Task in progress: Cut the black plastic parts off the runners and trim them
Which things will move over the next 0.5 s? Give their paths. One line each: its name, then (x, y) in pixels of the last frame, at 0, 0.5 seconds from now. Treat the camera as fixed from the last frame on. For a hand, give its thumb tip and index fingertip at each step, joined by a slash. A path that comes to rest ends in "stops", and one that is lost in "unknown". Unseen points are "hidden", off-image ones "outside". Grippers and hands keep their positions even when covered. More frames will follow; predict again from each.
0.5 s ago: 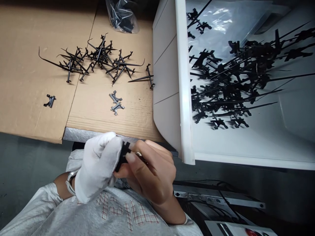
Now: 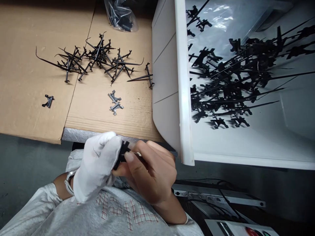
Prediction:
small black plastic part: (122, 154) (121, 147)
left hand: (125, 131)/(108, 161) (132, 124)/(102, 152)

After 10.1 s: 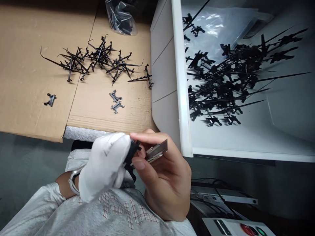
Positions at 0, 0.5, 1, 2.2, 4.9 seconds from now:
metal utility knife: (154, 153) (159, 148) (150, 145) (152, 143) (136, 147)
small black plastic part: hidden (130, 148) (128, 145) (135, 149) (83, 116)
right hand: (127, 152)/(128, 135) (143, 149)/(133, 142) (127, 148)/(129, 156) (132, 152)/(136, 157) (131, 127)/(123, 123)

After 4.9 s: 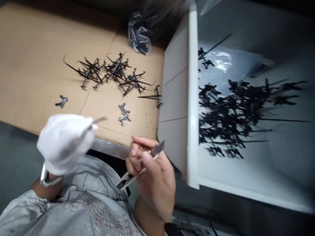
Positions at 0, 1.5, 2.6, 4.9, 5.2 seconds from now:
metal utility knife: (141, 167) (151, 165) (131, 175) (131, 180) (128, 183)
small black plastic part: (94, 125) (63, 103) stops
small black plastic part: (125, 119) (125, 147) (119, 178) hidden hidden
left hand: (94, 128)/(94, 127) (122, 143)/(128, 142) (129, 151)/(111, 171) unknown
right hand: (140, 145)/(131, 138) (130, 151)/(130, 154) (125, 178)/(128, 154) (123, 189)/(121, 165) (122, 190)/(115, 165)

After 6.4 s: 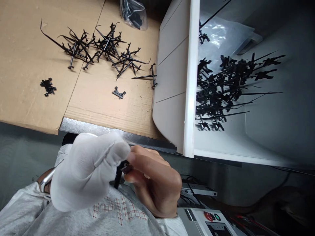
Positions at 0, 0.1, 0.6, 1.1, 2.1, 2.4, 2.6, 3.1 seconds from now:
metal utility knife: (128, 168) (128, 168) (143, 150) (143, 140) (141, 147) (143, 147) (150, 151) (148, 152)
small black plastic part: (120, 174) (120, 174) (122, 156) (123, 159) (124, 107) (134, 113) (130, 112) (53, 81)
left hand: (126, 139)/(108, 170) (127, 139)/(108, 170) (112, 126)/(109, 154) (113, 127)/(107, 155) (108, 89)/(111, 90) (124, 107)/(124, 102) (118, 112)/(116, 113) (56, 76)/(50, 79)
right hand: (118, 172)/(116, 150) (118, 171)/(116, 148) (131, 158)/(125, 142) (129, 141)/(122, 142) (146, 131)/(132, 122) (149, 131)/(133, 124) (157, 136)/(142, 128) (153, 135)/(136, 125)

